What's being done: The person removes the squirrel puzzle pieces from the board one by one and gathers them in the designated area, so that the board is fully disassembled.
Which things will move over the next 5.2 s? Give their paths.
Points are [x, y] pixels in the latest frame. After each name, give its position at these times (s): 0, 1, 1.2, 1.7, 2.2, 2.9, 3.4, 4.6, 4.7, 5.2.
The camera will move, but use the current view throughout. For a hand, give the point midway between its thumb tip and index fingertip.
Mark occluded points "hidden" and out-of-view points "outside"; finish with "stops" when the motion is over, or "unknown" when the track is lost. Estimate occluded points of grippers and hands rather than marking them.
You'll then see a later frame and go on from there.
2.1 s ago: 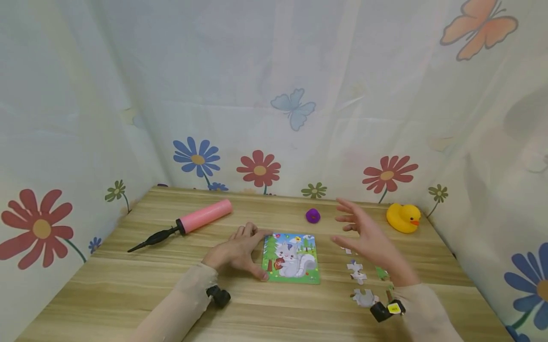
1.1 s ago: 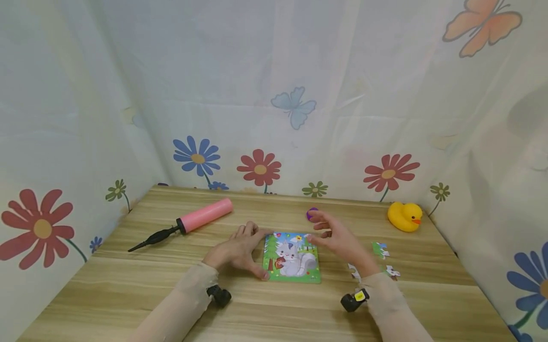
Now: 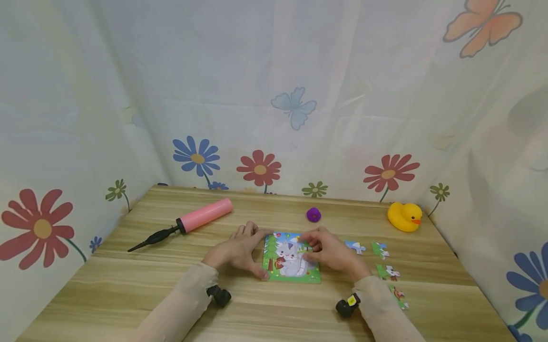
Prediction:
puzzle piece with sky, flower and trees: [306, 243] [306, 245] [307, 244] [307, 243] [306, 242] [307, 238] [316, 234] [332, 242] [331, 242] [330, 246]
right hand: [295, 247] [296, 248] [296, 248] [295, 242] [299, 239] [301, 237] [310, 232] [326, 239] [325, 240] [324, 243]

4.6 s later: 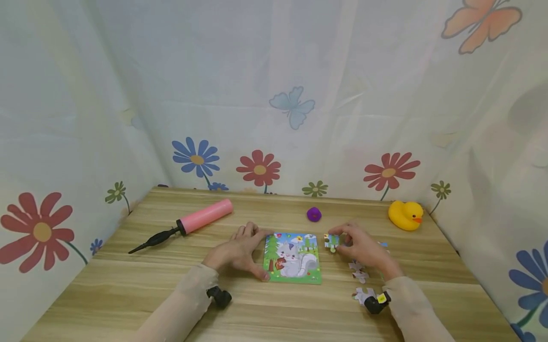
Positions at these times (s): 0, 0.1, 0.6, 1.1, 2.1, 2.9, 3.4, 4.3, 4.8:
right hand: [326, 238] [325, 240] [324, 243] [324, 243] [327, 233] [316, 227] [303, 239] [298, 255] [297, 256]

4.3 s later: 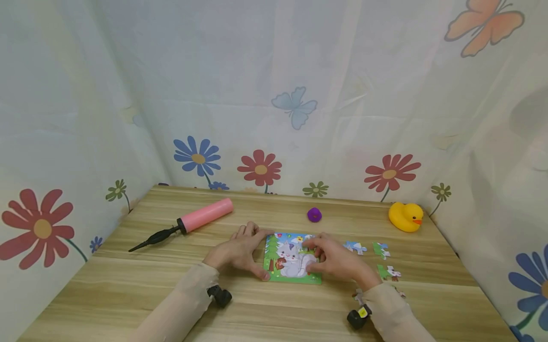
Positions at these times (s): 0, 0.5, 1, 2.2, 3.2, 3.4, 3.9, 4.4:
puzzle piece with squirrel tail tip: [308, 257] [309, 257] [308, 257] [307, 253] [324, 237] [330, 238] [334, 253] [332, 266]
right hand: [298, 255] [297, 256] [297, 255] [299, 250] [316, 235] [322, 235] [326, 251] [324, 262]

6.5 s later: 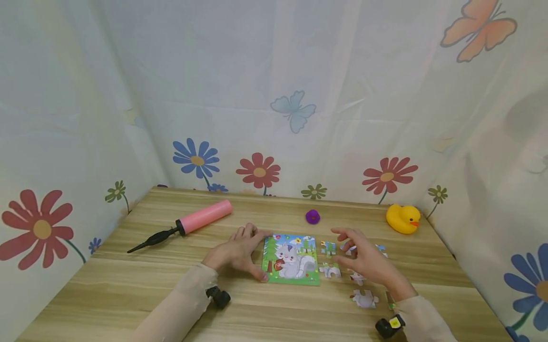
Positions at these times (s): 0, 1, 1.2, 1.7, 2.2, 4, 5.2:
puzzle piece with tail base and grass: [308, 272] [308, 272] [308, 272] [308, 272] [308, 272] [307, 269] [311, 259]
right hand: [326, 242] [321, 225] [318, 226] [308, 240] [301, 257] [300, 267] [304, 253]

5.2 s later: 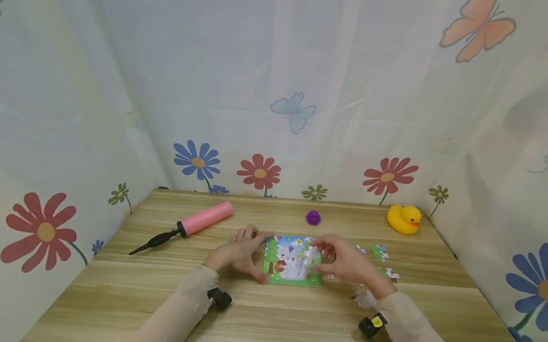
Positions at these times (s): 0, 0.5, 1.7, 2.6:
puzzle piece with tail base and grass: [313, 259] [328, 245] [339, 284] [340, 293]
right hand: [305, 254] [319, 243] [332, 283] [330, 289]

